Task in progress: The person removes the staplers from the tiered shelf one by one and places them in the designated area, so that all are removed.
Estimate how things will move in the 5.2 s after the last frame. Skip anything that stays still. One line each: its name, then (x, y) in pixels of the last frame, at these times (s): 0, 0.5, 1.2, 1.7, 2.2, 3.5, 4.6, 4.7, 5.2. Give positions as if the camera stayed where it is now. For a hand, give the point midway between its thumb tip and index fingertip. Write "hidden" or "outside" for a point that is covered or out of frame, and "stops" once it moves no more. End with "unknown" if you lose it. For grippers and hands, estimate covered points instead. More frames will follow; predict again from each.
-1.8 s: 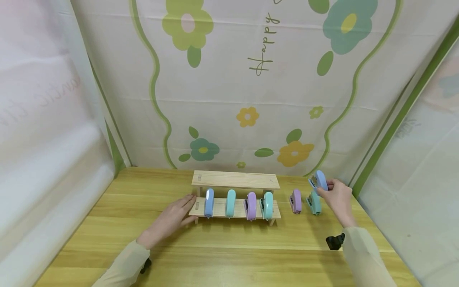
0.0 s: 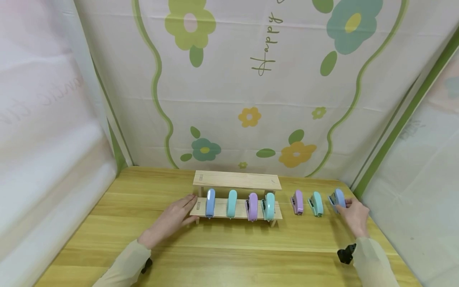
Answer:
right hand: (344, 207) (343, 210) (343, 211) (342, 212) (342, 212) (334, 201) (296, 207) (292, 208) (276, 211)

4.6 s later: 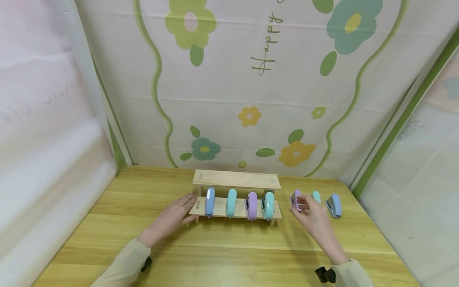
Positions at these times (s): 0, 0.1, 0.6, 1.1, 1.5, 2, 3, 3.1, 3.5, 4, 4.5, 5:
large mint green stapler: (268, 206) (268, 206) (268, 206) (268, 206) (268, 204) (268, 204) (274, 205) (275, 205) (282, 207) (291, 210) (300, 215) (305, 221)
right hand: (295, 206) (291, 207) (275, 210) (268, 210) (267, 211) (267, 211) (273, 211) (275, 212) (283, 213) (292, 216) (301, 221) (306, 227)

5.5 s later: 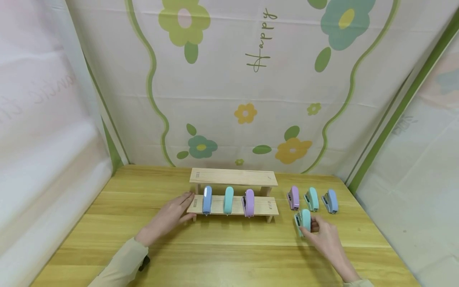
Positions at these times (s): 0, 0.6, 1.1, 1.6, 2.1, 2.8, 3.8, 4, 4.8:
right hand: (306, 227) (306, 229) (306, 231) (307, 231) (307, 232) (307, 228) (301, 214) (293, 212) (268, 209)

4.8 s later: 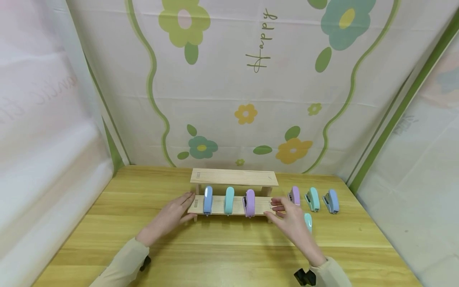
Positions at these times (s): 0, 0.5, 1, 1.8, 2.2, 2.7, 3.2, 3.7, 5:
large purple stapler: (250, 203) (250, 203) (250, 203) (250, 203) (250, 203) (250, 203) (254, 202) (264, 203) (300, 204)
right hand: (268, 209) (258, 209) (251, 207) (249, 207) (249, 208) (250, 208) (254, 209) (265, 208) (302, 209)

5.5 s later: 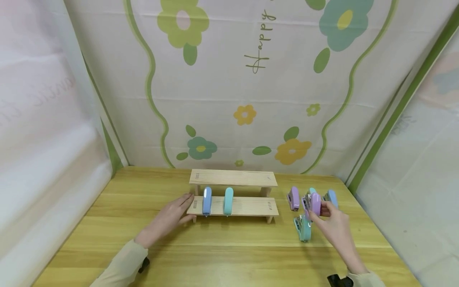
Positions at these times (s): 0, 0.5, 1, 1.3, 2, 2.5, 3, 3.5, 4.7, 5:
large purple stapler: (313, 206) (323, 210) (328, 216) (329, 219) (327, 225) stops
right hand: (316, 211) (326, 217) (332, 222) (333, 225) (332, 231) stops

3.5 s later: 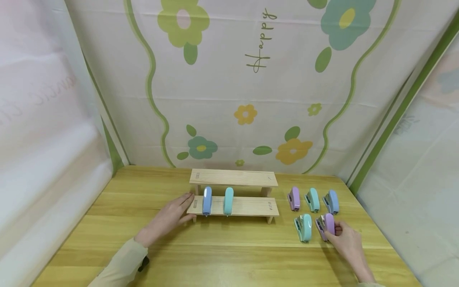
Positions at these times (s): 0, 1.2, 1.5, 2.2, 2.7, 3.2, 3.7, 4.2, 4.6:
right hand: (332, 232) (332, 233) (333, 231) (336, 216) (315, 210) (285, 207) (262, 207) (239, 208) (231, 207)

